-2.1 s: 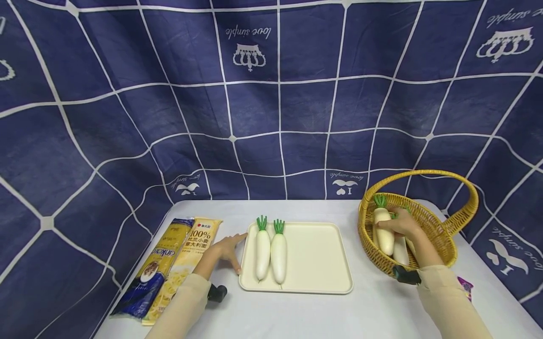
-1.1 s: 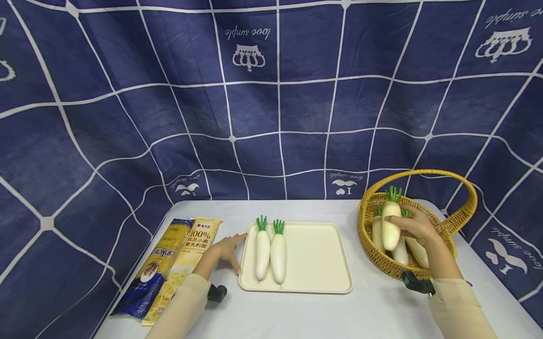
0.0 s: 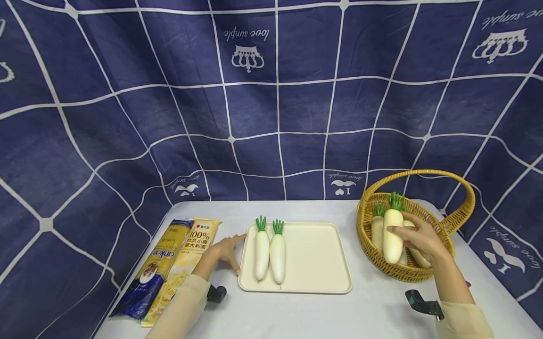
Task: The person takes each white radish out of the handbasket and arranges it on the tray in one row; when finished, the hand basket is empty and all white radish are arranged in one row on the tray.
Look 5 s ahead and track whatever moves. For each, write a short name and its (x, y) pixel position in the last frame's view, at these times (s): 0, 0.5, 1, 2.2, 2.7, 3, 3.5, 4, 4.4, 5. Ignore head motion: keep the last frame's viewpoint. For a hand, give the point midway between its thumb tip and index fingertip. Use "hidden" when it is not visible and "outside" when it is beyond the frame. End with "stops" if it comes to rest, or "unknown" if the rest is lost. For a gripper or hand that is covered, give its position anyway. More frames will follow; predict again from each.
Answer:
white radish with green top: (393, 235) (392, 244) (391, 250) (379, 264) (368, 266) (359, 265) (347, 260) (334, 254) (323, 253) (310, 253)
right hand: (397, 222) (395, 230) (395, 236) (381, 246) (368, 250) (359, 248) (347, 244) (333, 241) (322, 241) (308, 242)

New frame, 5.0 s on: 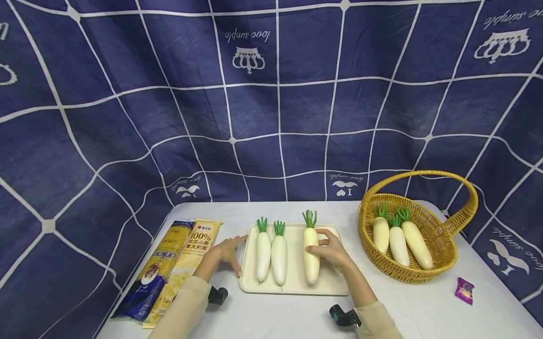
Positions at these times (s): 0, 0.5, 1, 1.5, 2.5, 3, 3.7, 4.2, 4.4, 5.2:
white radish with green top: (311, 254) (305, 257) (300, 259) (298, 259) (295, 262) stops
right hand: (309, 243) (302, 246) (297, 248) (296, 249) (293, 253) (295, 255) (296, 255) (306, 252) (313, 249) (363, 239)

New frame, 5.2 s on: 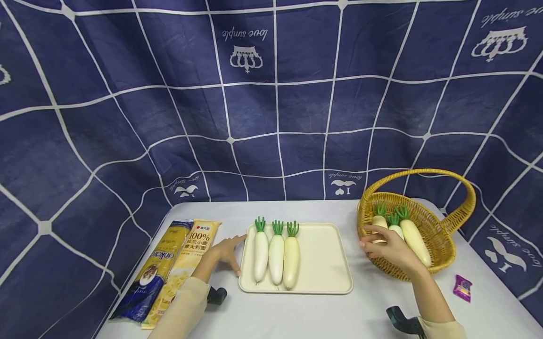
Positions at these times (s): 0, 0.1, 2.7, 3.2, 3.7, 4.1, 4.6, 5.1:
right hand: (362, 238) (370, 235) (411, 226) (412, 228) unknown

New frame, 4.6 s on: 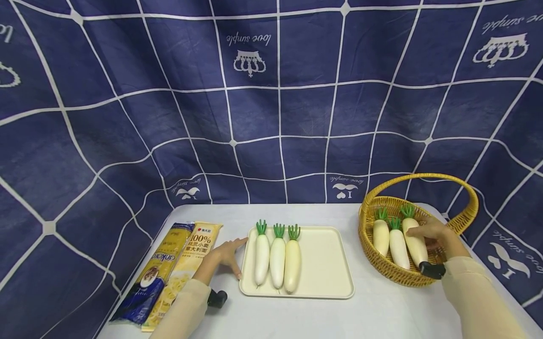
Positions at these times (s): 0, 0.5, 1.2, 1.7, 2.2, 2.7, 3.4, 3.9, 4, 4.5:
white radish with green top: (415, 242) (417, 236) (421, 237) (419, 240) (416, 247) (412, 254) (405, 263) (398, 266) (396, 267) (385, 267)
right hand: (415, 227) (420, 220) (426, 222) (424, 224) (420, 230) (413, 237) (407, 245) (399, 246) (398, 247) (385, 247)

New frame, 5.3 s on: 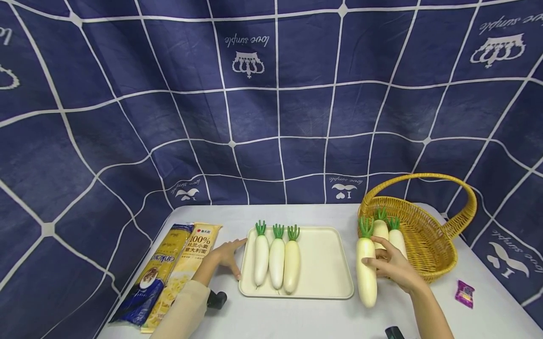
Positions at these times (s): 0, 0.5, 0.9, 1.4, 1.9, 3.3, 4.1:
white radish with green top: (367, 271) (355, 268) (345, 262) (333, 256) (320, 256) (308, 260) (309, 266)
right hand: (367, 250) (354, 248) (345, 243) (333, 239) (320, 239) (305, 247) (305, 258)

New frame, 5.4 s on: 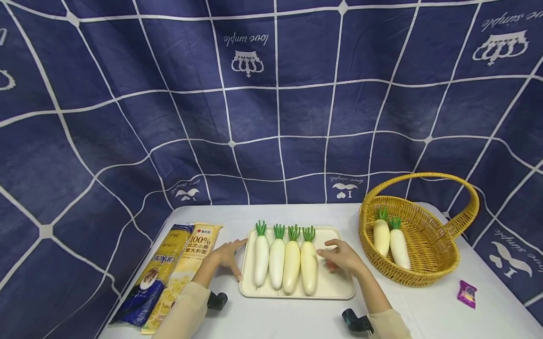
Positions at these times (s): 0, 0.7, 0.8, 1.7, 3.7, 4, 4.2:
right hand: (320, 252) (351, 241) (357, 239) (395, 230) (401, 241) (406, 239) (409, 238)

